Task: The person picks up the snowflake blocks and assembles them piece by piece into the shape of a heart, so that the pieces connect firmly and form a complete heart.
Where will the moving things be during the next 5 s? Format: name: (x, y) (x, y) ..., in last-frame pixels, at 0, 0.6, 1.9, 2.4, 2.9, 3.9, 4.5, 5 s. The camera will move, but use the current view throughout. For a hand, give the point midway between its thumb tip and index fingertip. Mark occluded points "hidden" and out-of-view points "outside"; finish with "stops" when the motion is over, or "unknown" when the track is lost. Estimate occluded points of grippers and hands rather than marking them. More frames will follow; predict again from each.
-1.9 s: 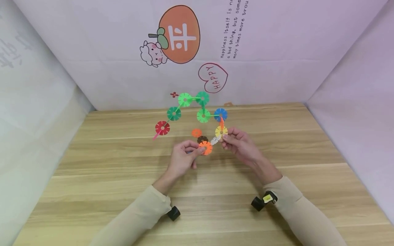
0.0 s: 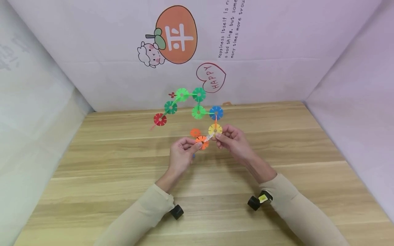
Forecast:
multicolored snowflake block assembly: (191, 113) (191, 115) (201, 113) (201, 113) (199, 115) (196, 114) (194, 116) (193, 116)
orange snowflake block: (202, 142) (203, 141) (213, 139) (213, 139) (211, 140) (208, 139) stops
white snowflake block: hidden hidden (179, 150) (182, 151) (191, 148) (199, 146) stops
left hand: (204, 144) (196, 147) (183, 151) (184, 151) (193, 151) (200, 152) (202, 153) (205, 154)
right hand: (221, 135) (222, 133) (231, 130) (231, 131) (229, 132) (226, 131) stops

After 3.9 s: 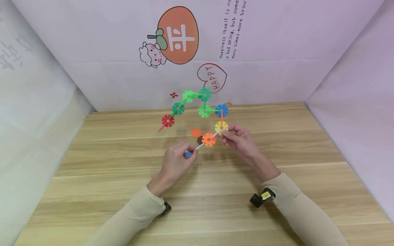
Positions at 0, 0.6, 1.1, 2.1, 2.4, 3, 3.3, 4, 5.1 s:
orange snowflake block: (209, 139) (207, 141) (207, 142) (214, 137) stops
white snowflake block: (200, 146) (201, 146) (202, 148) (208, 143) stops
blue snowflake block: (189, 154) (189, 154) (189, 154) (191, 155) (190, 155) (196, 152) (200, 152) (202, 151) (204, 148)
right hand: (227, 132) (225, 132) (225, 132) (232, 129) stops

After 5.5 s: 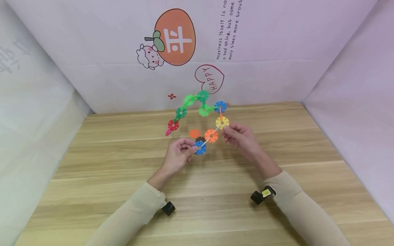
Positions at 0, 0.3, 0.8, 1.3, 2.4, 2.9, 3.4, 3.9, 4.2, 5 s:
multicolored snowflake block assembly: (199, 118) (199, 117) (198, 116) (207, 112) (214, 106) (213, 107) (208, 108) (207, 110) stops
orange snowflake block: (211, 136) (212, 135) (212, 134) (221, 129) (228, 125) (226, 126) (221, 126) (220, 127) stops
white snowflake block: (206, 142) (207, 142) (207, 141) (215, 135) (221, 130) (220, 131) (215, 132) (214, 133) stops
blue snowflake block: (200, 148) (201, 147) (202, 146) (210, 141) (215, 135) (213, 136) (209, 137) (208, 137) stops
right hand: (227, 130) (219, 139) (217, 138) (227, 134) (232, 129) (231, 130) (227, 131) (226, 130) (225, 131) (223, 133)

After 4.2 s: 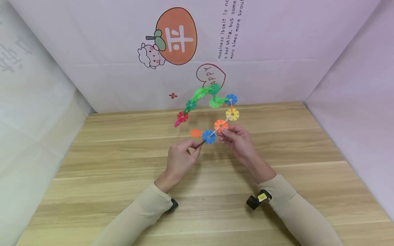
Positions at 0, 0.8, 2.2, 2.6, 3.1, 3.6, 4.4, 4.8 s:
multicolored snowflake block assembly: (207, 110) (207, 109) (210, 105) (212, 98) stops
orange snowflake block: (221, 126) (219, 128) (222, 122) (228, 118) stops
white snowflake block: (214, 133) (213, 134) (215, 129) (223, 126) stops
blue snowflake block: (208, 137) (207, 139) (209, 134) (218, 132) stops
brown snowflake block: (201, 143) (201, 144) (203, 140) (211, 139) stops
orange snowflake block: (196, 133) (196, 133) (196, 133) (196, 133) (196, 134) (198, 135) (200, 141) (201, 145)
left hand: (204, 148) (204, 148) (206, 144) (199, 148) (200, 141) (200, 137) (201, 141) (203, 148)
right hand: (226, 131) (224, 133) (216, 137) (224, 134) stops

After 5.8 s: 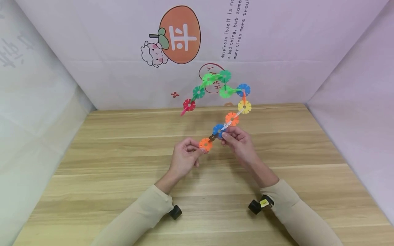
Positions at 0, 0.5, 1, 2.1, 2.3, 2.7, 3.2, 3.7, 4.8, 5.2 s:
multicolored snowflake block assembly: (217, 100) (210, 102) (209, 99) (211, 100) (209, 100) (207, 103) (205, 105) (204, 107) (203, 103) (203, 103)
orange snowflake block: (232, 119) (228, 116) (228, 113) (230, 108) (229, 107) (228, 108) (227, 109) (224, 110) (221, 108) (221, 107)
white snowflake block: (226, 126) (223, 124) (223, 122) (226, 116) (226, 116) (226, 117) (225, 118) (222, 119) (218, 117) (218, 116)
blue snowflake block: (219, 131) (217, 131) (217, 128) (222, 123) (223, 123) (224, 125) (223, 125) (220, 126) (214, 123) (214, 123)
brown snowflake block: (212, 138) (212, 139) (211, 137) (219, 132) (220, 132) (221, 134) (221, 135) (217, 135) (210, 132) (209, 131)
orange snowflake block: (205, 144) (207, 145) (207, 143) (214, 139) (216, 139) (219, 142) (220, 142) (214, 143) (205, 138) (204, 137)
left hand: (207, 149) (208, 149) (209, 146) (187, 127) (185, 122) (190, 127) (189, 130) (192, 130) (200, 126) (201, 126)
right hand: (227, 134) (225, 133) (225, 131) (222, 140) (224, 141) (226, 142) (227, 143) (221, 143) (212, 140) (212, 139)

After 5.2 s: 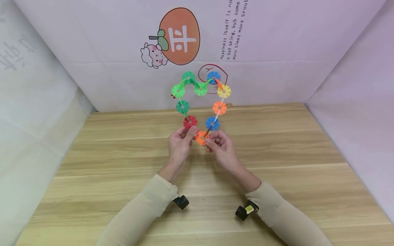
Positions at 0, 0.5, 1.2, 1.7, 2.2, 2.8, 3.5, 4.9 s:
multicolored snowflake block assembly: (201, 104) (199, 104) (195, 102) (195, 107) (198, 105) (198, 106) (194, 114) (204, 138)
orange snowflake block: (220, 108) (217, 108) (215, 103) (213, 108) (217, 107) (218, 108) (213, 115) (220, 140)
white snowflake block: (216, 117) (214, 116) (213, 112) (211, 116) (214, 115) (215, 117) (211, 124) (217, 147)
blue snowflake block: (212, 124) (211, 123) (210, 120) (208, 124) (211, 123) (212, 124) (208, 131) (214, 154)
brown snowflake block: (207, 132) (206, 131) (206, 128) (204, 132) (207, 131) (207, 132) (203, 139) (210, 160)
orange snowflake block: (203, 138) (201, 137) (202, 135) (200, 139) (202, 137) (203, 139) (199, 146) (206, 165)
left hand: (199, 126) (198, 126) (196, 125) (194, 127) (195, 128) (181, 120) (177, 121) (188, 142)
right hand: (210, 140) (209, 138) (210, 136) (207, 142) (209, 139) (210, 142) (209, 147) (228, 141)

